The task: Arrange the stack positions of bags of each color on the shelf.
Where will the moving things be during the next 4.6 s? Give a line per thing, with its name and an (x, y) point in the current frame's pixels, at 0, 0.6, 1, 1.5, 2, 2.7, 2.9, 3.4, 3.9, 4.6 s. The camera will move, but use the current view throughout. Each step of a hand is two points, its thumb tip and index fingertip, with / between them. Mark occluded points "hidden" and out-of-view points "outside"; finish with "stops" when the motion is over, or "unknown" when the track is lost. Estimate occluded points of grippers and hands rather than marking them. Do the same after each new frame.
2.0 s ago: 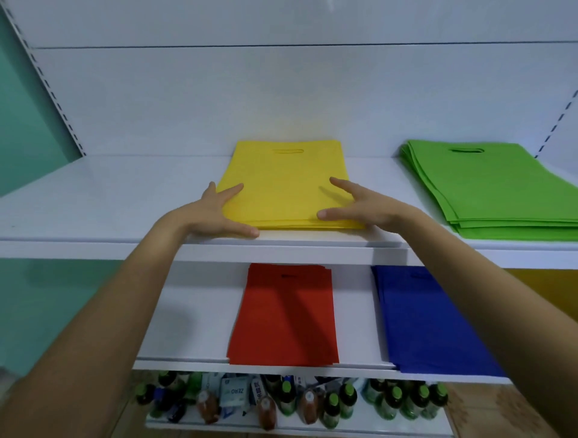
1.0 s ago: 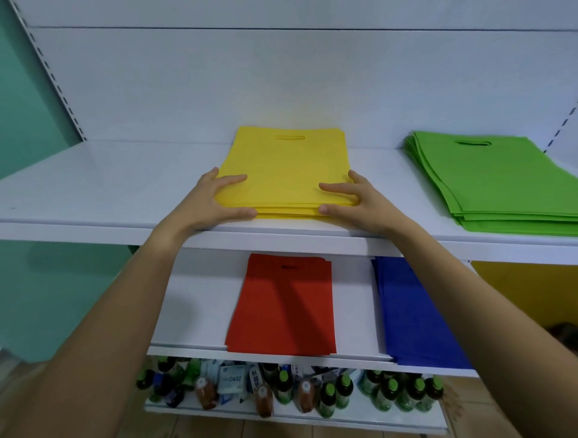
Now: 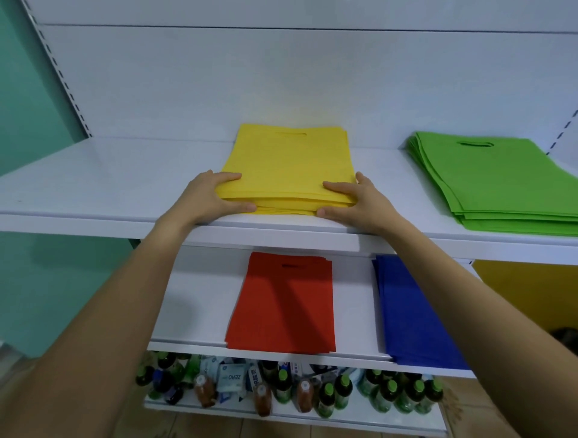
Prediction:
stack of yellow bags: (290, 166) (285, 166) (284, 165) (286, 167) (285, 184) (287, 183) (291, 177) (290, 169) stops
left hand: (256, 204)/(243, 169) (252, 206)/(250, 174) (248, 201)/(248, 176) (248, 155)/(243, 145) (262, 142)/(256, 126) (262, 139)/(255, 125) (248, 147)/(250, 135) (242, 173)/(234, 153) (261, 199)/(254, 162) (261, 197)/(257, 160)
right hand: (317, 210)/(322, 178) (319, 204)/(318, 183) (322, 207)/(321, 187) (334, 154)/(340, 143) (325, 141)/(336, 133) (329, 142)/(344, 133) (336, 143)/(351, 135) (348, 170)/(360, 156) (331, 198)/(341, 167) (333, 197)/(338, 167)

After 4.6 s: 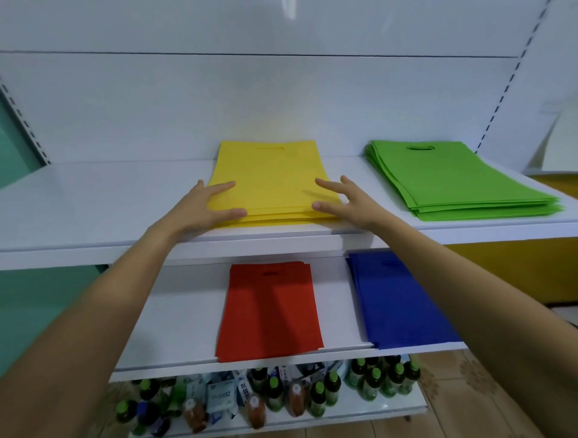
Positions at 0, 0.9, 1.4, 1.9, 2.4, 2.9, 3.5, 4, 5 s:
stack of yellow bags: (270, 181) (253, 184) stops
stack of green bags: (444, 179) (435, 186) (428, 191) (431, 187) (435, 183) (444, 182) (440, 180) (418, 177) (418, 177)
left hand: (247, 211)/(238, 177) (389, 157)/(377, 145) (405, 160)/(393, 153) (412, 165)/(399, 155) (423, 175)/(404, 162) (466, 188)/(421, 169) (465, 214)/(443, 181) (436, 163)/(414, 153) (411, 165)/(398, 153)
right hand: (312, 205)/(313, 177) (484, 157)/(480, 147) (469, 151)/(461, 144) (490, 154)/(481, 146) (508, 165)/(497, 158) (534, 179)/(513, 165) (529, 209)/(511, 185) (514, 162)/(501, 151) (482, 144)/(475, 121)

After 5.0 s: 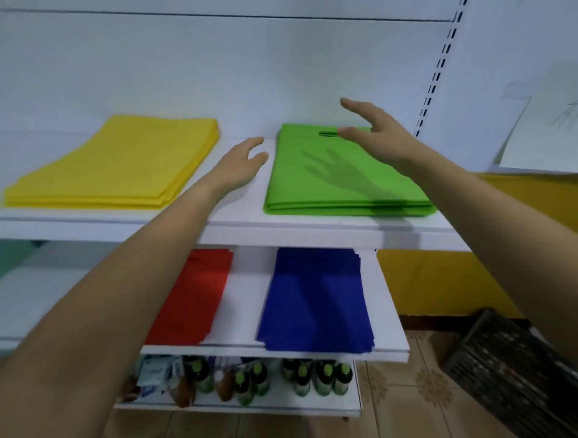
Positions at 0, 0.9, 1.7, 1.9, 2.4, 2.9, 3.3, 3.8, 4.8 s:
stack of red bags: (197, 296) (197, 296) (177, 294) (177, 294) (176, 293) (172, 294) (180, 290) (185, 287) (167, 284)
left hand: (266, 150)/(264, 135) (114, 316)/(123, 297) (153, 285)/(153, 265) (149, 289)/(145, 272) (134, 305)/(135, 287) (130, 344)/(132, 302) (133, 332)/(135, 303) (136, 336)/(137, 305) (277, 322)/(269, 303)
right hand: (336, 127)/(339, 97) (193, 312)/(199, 293) (205, 277)/(214, 266) (212, 280)/(219, 269) (203, 300)/(209, 287) (176, 341)/(185, 307) (181, 336)/(188, 312) (178, 340)/(188, 313) (348, 329)/(358, 314)

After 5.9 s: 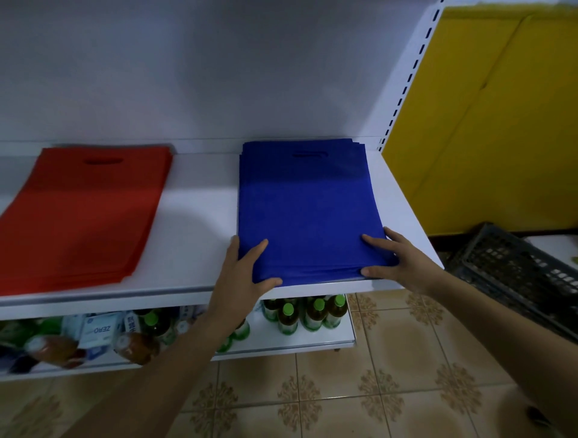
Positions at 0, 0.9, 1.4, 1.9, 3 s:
left hand: (281, 274)/(265, 233) (287, 274)/(269, 239) (242, 216)/(230, 195) (257, 183)/(246, 162) (288, 281)/(259, 218)
right hand: (361, 271)/(360, 233) (362, 273)/(356, 242) (370, 204)/(375, 185) (346, 168)/(352, 153) (356, 266)/(353, 217)

